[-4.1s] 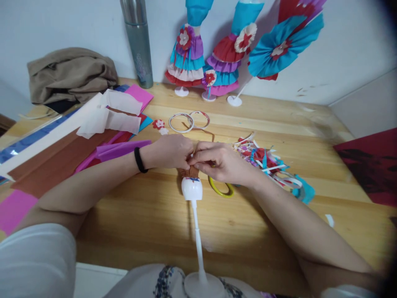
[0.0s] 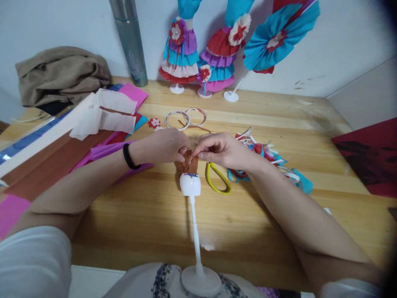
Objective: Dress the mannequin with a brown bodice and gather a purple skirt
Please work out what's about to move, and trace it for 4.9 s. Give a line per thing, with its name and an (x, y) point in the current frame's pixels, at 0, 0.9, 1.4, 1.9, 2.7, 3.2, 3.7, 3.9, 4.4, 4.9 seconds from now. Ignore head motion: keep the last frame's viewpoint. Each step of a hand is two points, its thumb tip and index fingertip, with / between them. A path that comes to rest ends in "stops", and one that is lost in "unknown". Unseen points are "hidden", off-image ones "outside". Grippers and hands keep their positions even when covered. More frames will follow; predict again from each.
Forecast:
left hand: (180, 155)/(178, 158) (183, 156)/(178, 160) (189, 155)/(179, 162) (187, 155)/(180, 161) (191, 155)/(181, 161) (193, 156)/(182, 160) (188, 158)/(178, 163) (186, 155)/(176, 160) (188, 155)/(179, 162) (189, 156)/(180, 161)

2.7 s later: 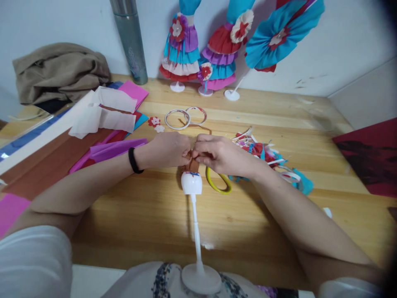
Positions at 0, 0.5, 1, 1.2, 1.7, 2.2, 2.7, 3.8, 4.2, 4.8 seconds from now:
left hand: (191, 155)/(182, 160) (193, 155)/(182, 160) (188, 157)/(179, 162) (186, 154)/(176, 159) (188, 154)/(179, 161) (189, 155)/(181, 160) (182, 159)/(175, 160) (173, 151)/(167, 153) (174, 144)/(167, 148) (181, 145)/(179, 148)
right hand: (199, 157)/(196, 161) (195, 156)/(197, 162) (198, 158)/(193, 161) (196, 157)/(194, 161) (196, 156)/(197, 161) (195, 155)/(194, 160) (194, 156)/(190, 158) (195, 151)/(196, 152) (197, 159)/(199, 166) (184, 181)/(208, 185)

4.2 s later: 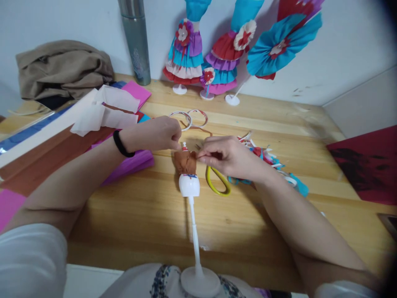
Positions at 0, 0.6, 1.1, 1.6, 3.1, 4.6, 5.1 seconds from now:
white mannequin stand with brown paper bodice: (189, 184) (188, 184) (185, 174) (195, 161) (206, 153) (217, 129) (215, 131)
left hand: (176, 145)/(169, 148) (183, 146)/(181, 149) (185, 122)/(183, 119) (186, 84)/(189, 80) (205, 98)/(195, 116) (217, 135)/(211, 139) (220, 148)/(215, 125)
right hand: (199, 160)/(201, 167) (185, 182)/(209, 186) (183, 173)/(199, 176) (190, 177)/(192, 163) (198, 162)/(200, 155) (211, 145)/(222, 123) (300, 116)/(313, 106)

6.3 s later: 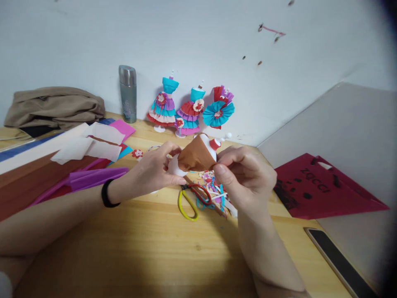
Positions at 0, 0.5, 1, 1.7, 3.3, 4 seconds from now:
white mannequin stand with brown paper bodice: (179, 166) (186, 171) (186, 172) (182, 169) (176, 159) (185, 154)
left hand: (185, 180)/(180, 157) (190, 186)/(187, 167) (191, 187)/(190, 162) (190, 184)/(189, 165) (184, 168)/(175, 155) (175, 159)/(179, 144)
right hand: (213, 164)/(219, 176) (199, 164)/(205, 172) (197, 164)/(200, 174) (197, 164)/(201, 177) (175, 171)/(185, 169) (189, 156)/(181, 156)

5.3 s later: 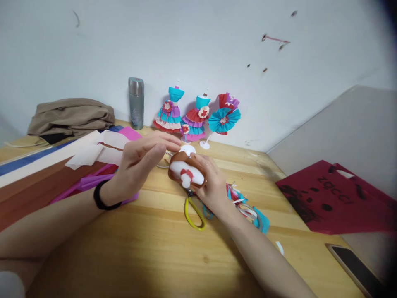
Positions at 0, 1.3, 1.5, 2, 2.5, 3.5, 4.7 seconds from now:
white mannequin stand with brown paper bodice: (186, 164) (188, 162) (189, 161) (182, 168) (180, 174) (173, 186) (172, 187)
left hand: (165, 144)/(181, 152) (186, 156)/(182, 173) (186, 157)/(181, 171) (172, 155)/(183, 150) (180, 147)/(190, 145) (169, 151)/(170, 160) (166, 151)/(179, 153)
right hand: (191, 172)/(188, 154) (198, 169)/(193, 156) (198, 169)/(193, 157) (187, 174)/(185, 171) (184, 180)/(180, 177) (180, 192)/(177, 190) (181, 192)/(177, 192)

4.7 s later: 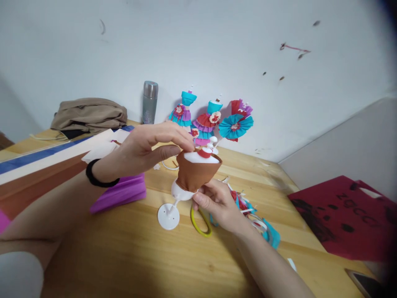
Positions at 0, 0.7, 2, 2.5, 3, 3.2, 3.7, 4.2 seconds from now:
white mannequin stand with brown paper bodice: (185, 188) (182, 190) (206, 177) (195, 246) (180, 222) (175, 205) stops
left hand: (183, 152)/(196, 155) (188, 162)/(186, 163) (182, 133)/(182, 151) (210, 236)/(199, 238) (210, 201)/(189, 205) (191, 174)/(176, 181) (164, 165)/(154, 177) (162, 177)/(154, 180)
right hand: (192, 194)/(187, 194) (191, 195)/(182, 196) (211, 175)/(208, 180) (184, 204)/(188, 208) (168, 201)/(171, 200) (174, 189)/(179, 196) (175, 188)/(178, 200) (172, 193)/(178, 207)

